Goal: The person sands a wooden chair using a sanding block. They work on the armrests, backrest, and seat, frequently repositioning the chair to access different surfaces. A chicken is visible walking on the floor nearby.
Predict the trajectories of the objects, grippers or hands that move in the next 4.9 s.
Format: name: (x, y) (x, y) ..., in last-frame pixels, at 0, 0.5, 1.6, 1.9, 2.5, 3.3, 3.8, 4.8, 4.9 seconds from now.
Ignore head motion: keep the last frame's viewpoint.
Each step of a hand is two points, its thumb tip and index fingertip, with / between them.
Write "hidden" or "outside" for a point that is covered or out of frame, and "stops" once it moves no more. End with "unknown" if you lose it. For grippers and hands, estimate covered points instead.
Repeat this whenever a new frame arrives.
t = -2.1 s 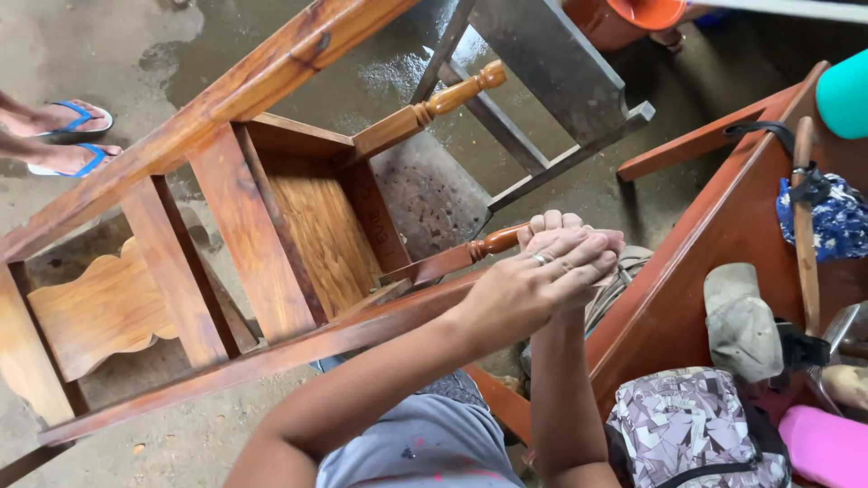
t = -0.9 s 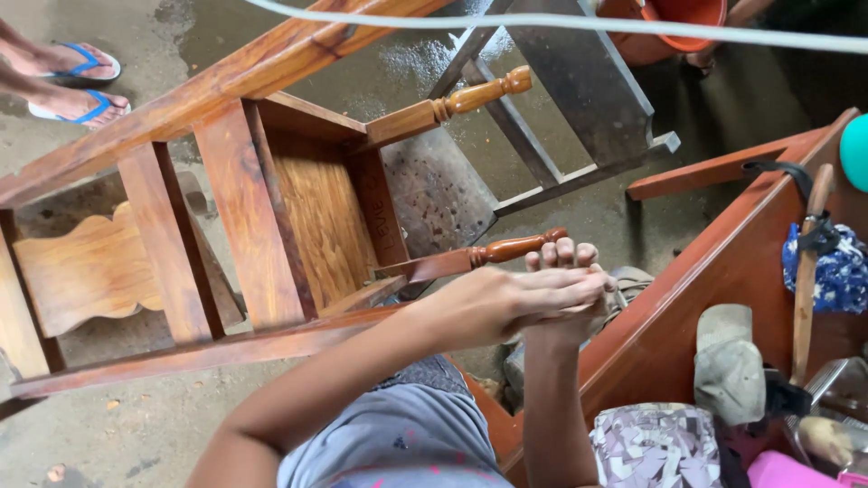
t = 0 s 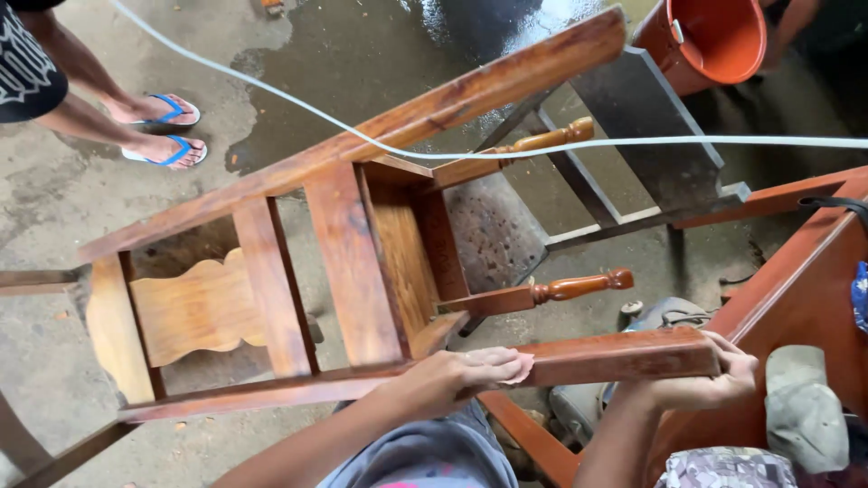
folded piece of sandpaper: (518, 367) (596, 359) (699, 331) (548, 351) (521, 364) (615, 357) (525, 356) (595, 340) (494, 353)
left hand: (499, 378)/(537, 368) (564, 383)/(601, 365) (665, 343)/(695, 337) (535, 367)/(565, 357) (492, 384)/(526, 357) (572, 374)/(605, 357) (512, 377)/(538, 361) (573, 354)/(598, 343) (489, 359)/(500, 356)
right hand: (741, 362)/(717, 368) (733, 364)/(718, 369) (724, 349)/(708, 363) (726, 354)/(710, 380) (734, 365)/(711, 373) (717, 354)/(700, 377) (722, 351)/(707, 374) (715, 352)/(699, 376) (715, 352)/(697, 375)

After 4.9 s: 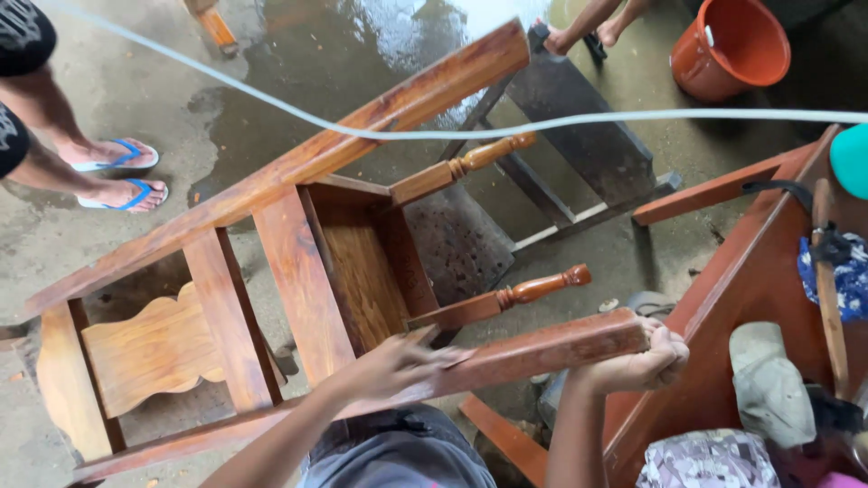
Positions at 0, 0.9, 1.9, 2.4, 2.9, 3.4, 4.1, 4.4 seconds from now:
folded piece of sandpaper: (454, 358) (619, 301) (460, 349) (434, 351) (454, 348) (405, 329) (445, 417) (478, 407)
left hand: (449, 365)/(460, 361) (613, 309)/(589, 323) (463, 351)/(446, 368) (444, 346)/(447, 362) (448, 351)/(444, 362) (391, 314)/(387, 336) (388, 330)/(353, 332) (380, 346)/(358, 331)
right hand: (662, 334)/(649, 357) (657, 326)/(635, 356) (659, 339)/(646, 377) unknown

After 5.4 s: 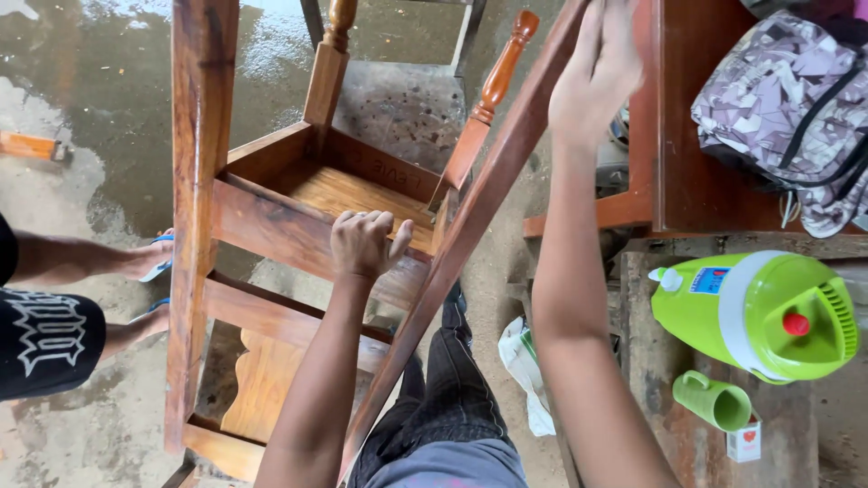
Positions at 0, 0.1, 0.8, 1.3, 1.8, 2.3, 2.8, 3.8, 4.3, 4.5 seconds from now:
folded piece of sandpaper: (613, 16) (614, 14) (498, 199) (585, 34) (617, 27) (472, 254) (463, 277) (591, 31) (580, 72) outside
right hand: (591, 26)/(572, 56) (590, 32)/(589, 50) (496, 210)/(511, 177) (553, 109)/(542, 87) (600, 50)/(587, 36) (473, 262)/(472, 241) (462, 280)/(451, 262) (583, 56)/(561, 38) (605, 46)/(575, 39) (621, 21)/outside

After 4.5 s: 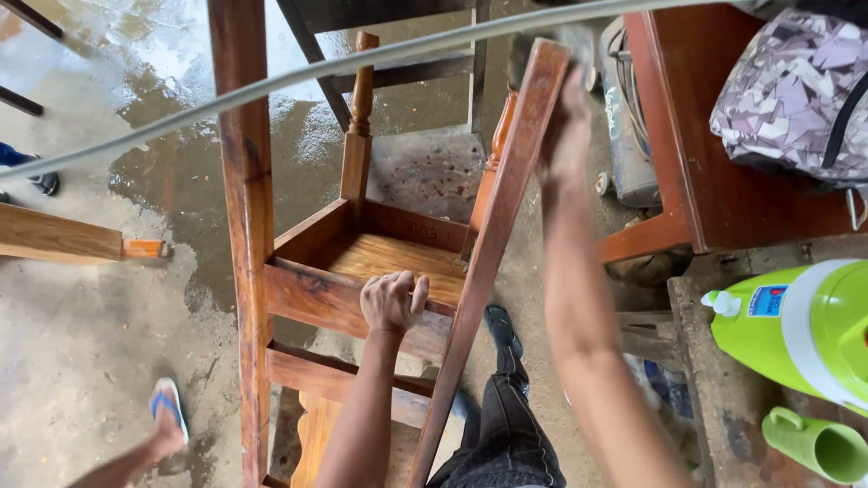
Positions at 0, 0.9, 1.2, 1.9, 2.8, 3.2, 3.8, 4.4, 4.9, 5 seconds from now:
folded piece of sandpaper: (575, 54) (492, 258) (549, 27) (525, 41) (485, 275) (547, 59) (539, 48) (456, 381) (473, 368) (458, 424)
left hand: (422, 278)/(409, 294) (432, 278)/(412, 293) (430, 270)/(416, 287) (432, 273)/(415, 288) (434, 275)/(420, 288) (434, 277)/(423, 287) (430, 269)/(424, 286) (371, 473)/(366, 461) outside outside
right hand: (575, 83)/(550, 62) (490, 270)/(497, 245) (534, 68)/(562, 21) (510, 79)/(520, 38) (482, 285)/(488, 250) (510, 171)/(526, 130) (540, 97)/(529, 48) (470, 378)/(455, 389) (486, 360)/(473, 378) (467, 417)/(457, 430)

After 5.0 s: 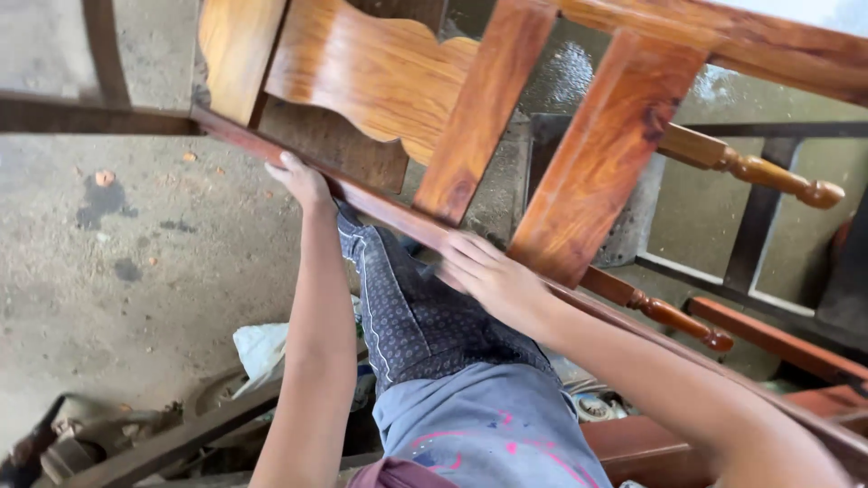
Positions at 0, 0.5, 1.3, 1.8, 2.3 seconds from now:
folded piece of sandpaper: (452, 266) (470, 271) (289, 180) (350, 190) (353, 184)
left hand: (286, 152)/(265, 161) (289, 148)/(268, 161) (271, 161)/(279, 167) (361, 224)/(342, 189) (373, 188)/(367, 184)
right hand: (463, 279)/(442, 261) (485, 280)/(465, 263) (305, 196)/(298, 185) (379, 221)/(354, 201) (546, 302)/(556, 259)

